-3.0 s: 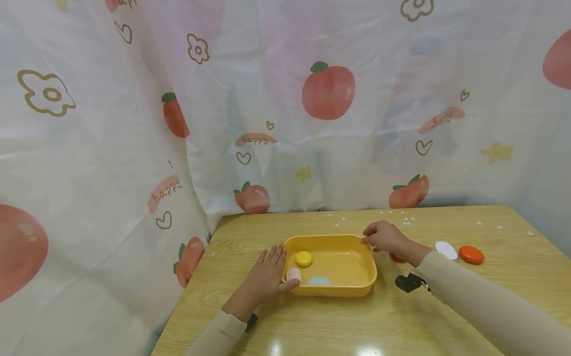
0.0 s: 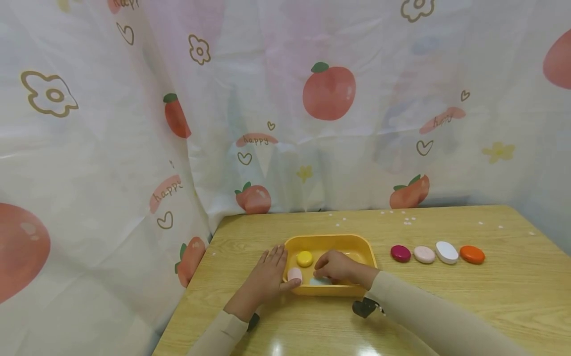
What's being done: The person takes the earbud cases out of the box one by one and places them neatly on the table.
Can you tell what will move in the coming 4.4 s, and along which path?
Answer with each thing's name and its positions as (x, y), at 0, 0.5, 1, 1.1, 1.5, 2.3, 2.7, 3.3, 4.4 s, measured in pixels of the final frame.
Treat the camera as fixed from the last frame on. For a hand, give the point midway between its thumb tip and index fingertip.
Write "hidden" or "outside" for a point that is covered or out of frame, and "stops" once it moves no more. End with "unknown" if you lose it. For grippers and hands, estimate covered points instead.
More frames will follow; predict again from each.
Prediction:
light blue earbud case: (318, 282) (315, 281) (317, 281) (317, 282) (319, 280) (325, 278) (329, 278) (335, 268) (367, 260)
right hand: (324, 273) (324, 278) (326, 280) (327, 280) (327, 278) (331, 279) (334, 277) (341, 267) (371, 255)

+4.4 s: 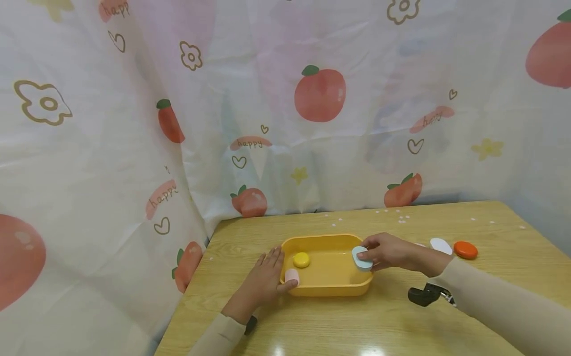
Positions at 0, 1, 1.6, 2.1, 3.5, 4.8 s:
light blue earbud case: (362, 258) (389, 267) (400, 272) (402, 274) (406, 277) (408, 277)
right hand: (366, 253) (394, 262) (404, 267) (407, 269) (410, 272) (411, 265)

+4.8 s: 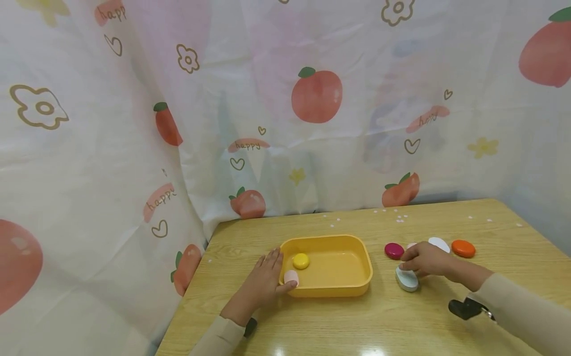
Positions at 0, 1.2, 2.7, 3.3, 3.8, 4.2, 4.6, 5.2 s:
pale pink earbud case: (291, 278) (291, 278) (291, 278) (291, 277) (291, 277) (292, 279) (293, 279) (303, 274)
right hand: (409, 264) (349, 250) (309, 273) (302, 276) (302, 279) (299, 280) (301, 276) (309, 271)

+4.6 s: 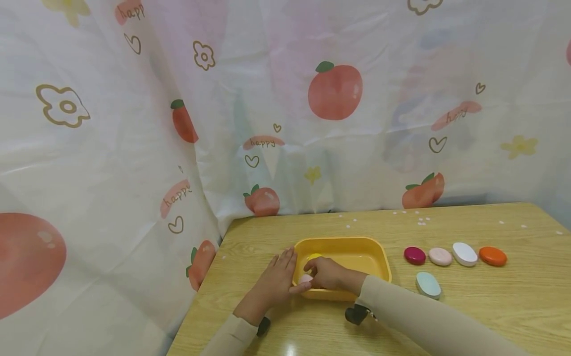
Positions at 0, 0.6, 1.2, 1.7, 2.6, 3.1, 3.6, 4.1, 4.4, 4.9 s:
pale pink earbud case: (306, 281) (317, 276) (336, 266) (354, 259) (384, 257) (404, 260) (427, 263) (441, 272) (448, 275) (454, 279)
right hand: (315, 278) (323, 274) (342, 263) (359, 257) (388, 254) (409, 256) (432, 258) (447, 265) (454, 269) (461, 273)

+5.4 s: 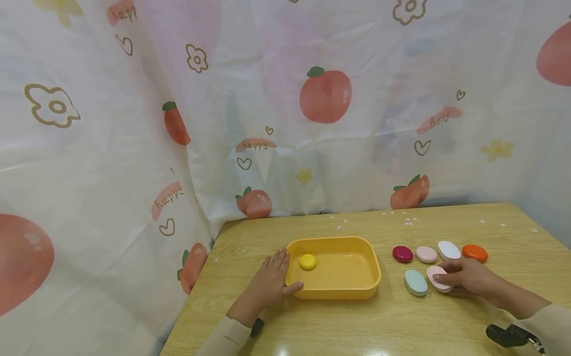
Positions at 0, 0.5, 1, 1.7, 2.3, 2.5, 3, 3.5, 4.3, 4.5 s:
right hand: (443, 273) (445, 275) (446, 278) (446, 278) (446, 270) (440, 263) (418, 249) (395, 243) (373, 236) (367, 234)

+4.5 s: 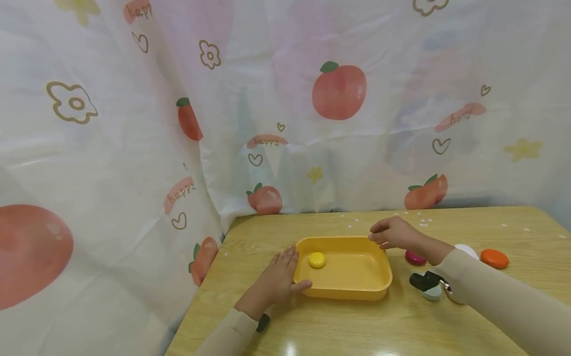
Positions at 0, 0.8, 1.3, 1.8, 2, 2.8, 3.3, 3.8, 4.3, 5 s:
right hand: (378, 235) (359, 242) (354, 249) (347, 251) (341, 252) (334, 258) (330, 257) (324, 260) stops

